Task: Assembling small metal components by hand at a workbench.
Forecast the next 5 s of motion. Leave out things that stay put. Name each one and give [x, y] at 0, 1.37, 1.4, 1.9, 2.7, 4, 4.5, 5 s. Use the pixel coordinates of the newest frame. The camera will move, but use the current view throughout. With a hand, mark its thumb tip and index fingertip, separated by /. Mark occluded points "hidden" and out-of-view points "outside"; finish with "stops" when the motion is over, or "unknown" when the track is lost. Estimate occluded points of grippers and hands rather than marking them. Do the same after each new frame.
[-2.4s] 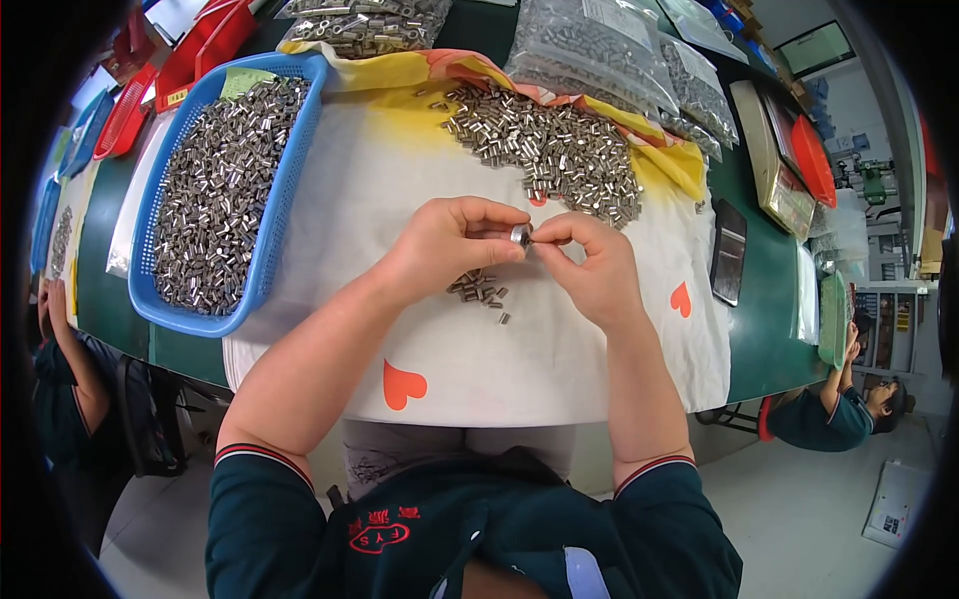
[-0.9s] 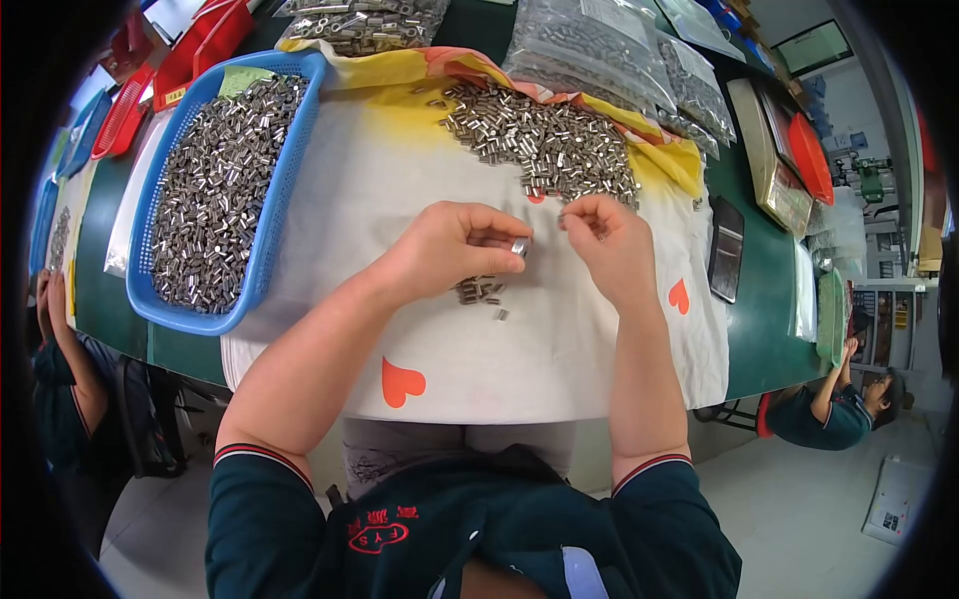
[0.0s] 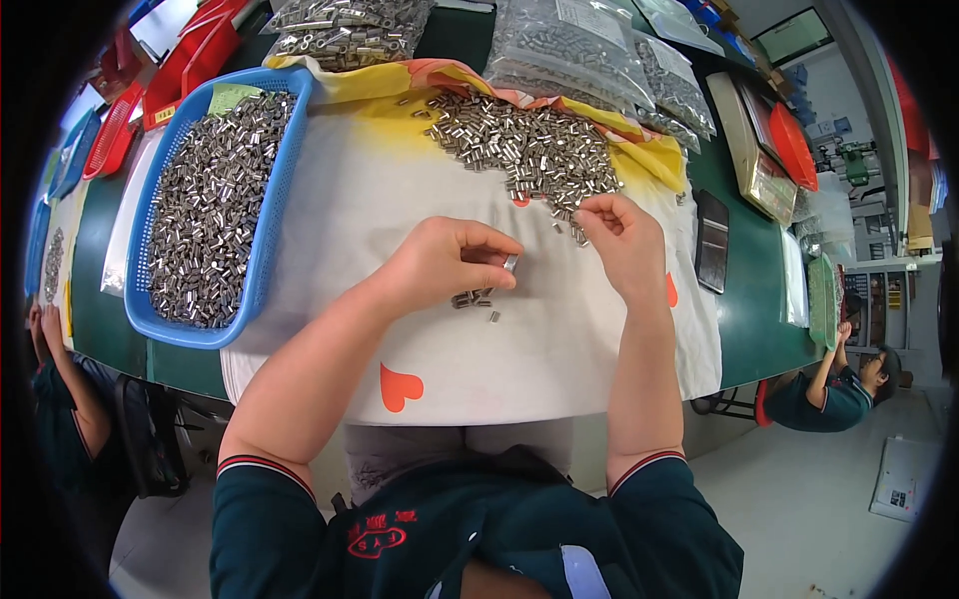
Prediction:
round steel ring gauge: [509, 264] [509, 269] [512, 272] [520, 291] [502, 232] [504, 248] [504, 235] [499, 246]
left hand: [508, 279]/[514, 253] [506, 283]/[515, 256] [506, 287]/[515, 259] [515, 309]/[525, 280] [496, 246]/[501, 217] [503, 266]/[511, 241] [501, 253]/[506, 223] [499, 263]/[505, 236]
right hand: [578, 218]/[582, 216] [581, 252]/[585, 221] [604, 243]/[611, 209] [551, 198]/[554, 186] [520, 242]/[521, 236] [556, 232]/[559, 226] [522, 251]/[520, 242] [519, 256]/[519, 244]

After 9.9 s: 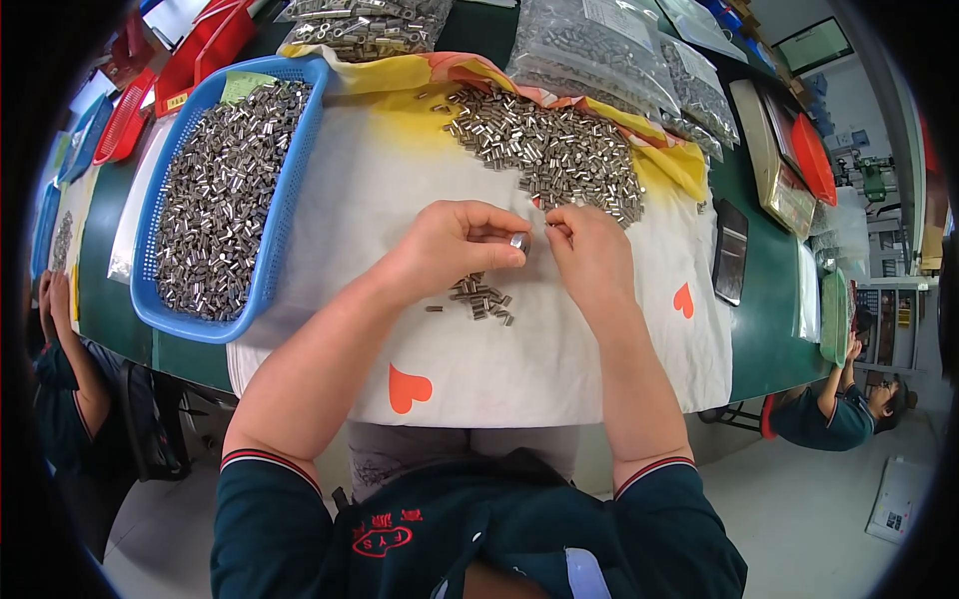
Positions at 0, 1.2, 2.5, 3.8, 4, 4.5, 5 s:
right hand: [551, 235]/[552, 231] [538, 246]/[538, 237] [536, 251]/[533, 239] [539, 248]/[539, 240] [533, 252]/[535, 243] [540, 243]/[539, 237] [538, 204]/[541, 200]

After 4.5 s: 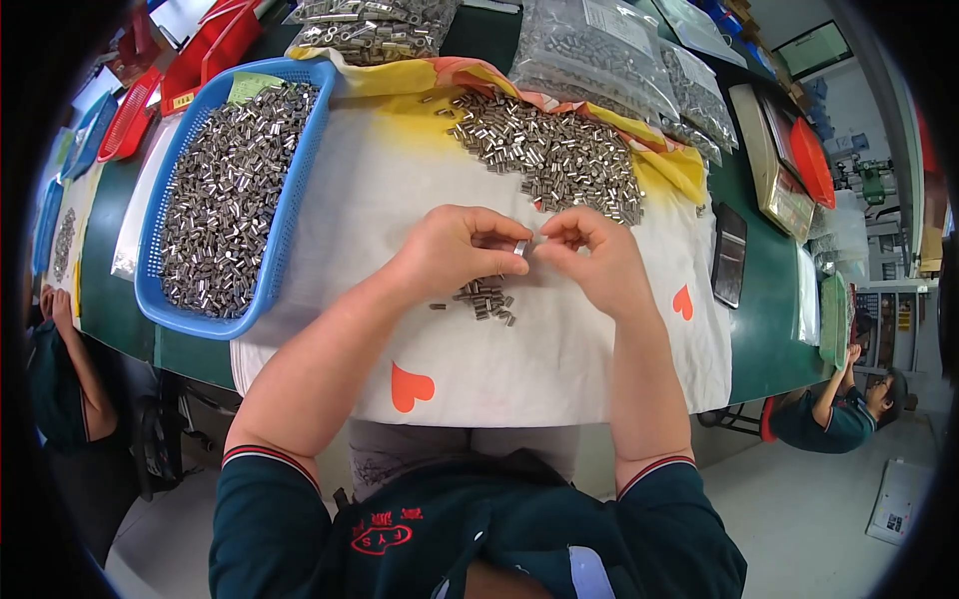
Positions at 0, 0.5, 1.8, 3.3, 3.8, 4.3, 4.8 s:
round steel ring gauge: [521, 249] [515, 226] [525, 257] [527, 259] [518, 224] [520, 232] [523, 256]
small metal sleeve: hidden hidden hidden [565, 220] [548, 220] [529, 238] [539, 251]
left hand: [520, 264]/[521, 239] [513, 240]/[525, 217] [521, 272]/[530, 249] [527, 277]/[528, 250] [504, 214]/[518, 203] [516, 248]/[522, 218] [522, 272]/[528, 246]
right hand: [543, 244]/[541, 238] [540, 205]/[543, 202] [524, 191]/[524, 184] [567, 218]/[570, 210] [552, 228]/[552, 219] [540, 247]/[539, 238] [537, 259]/[542, 251]

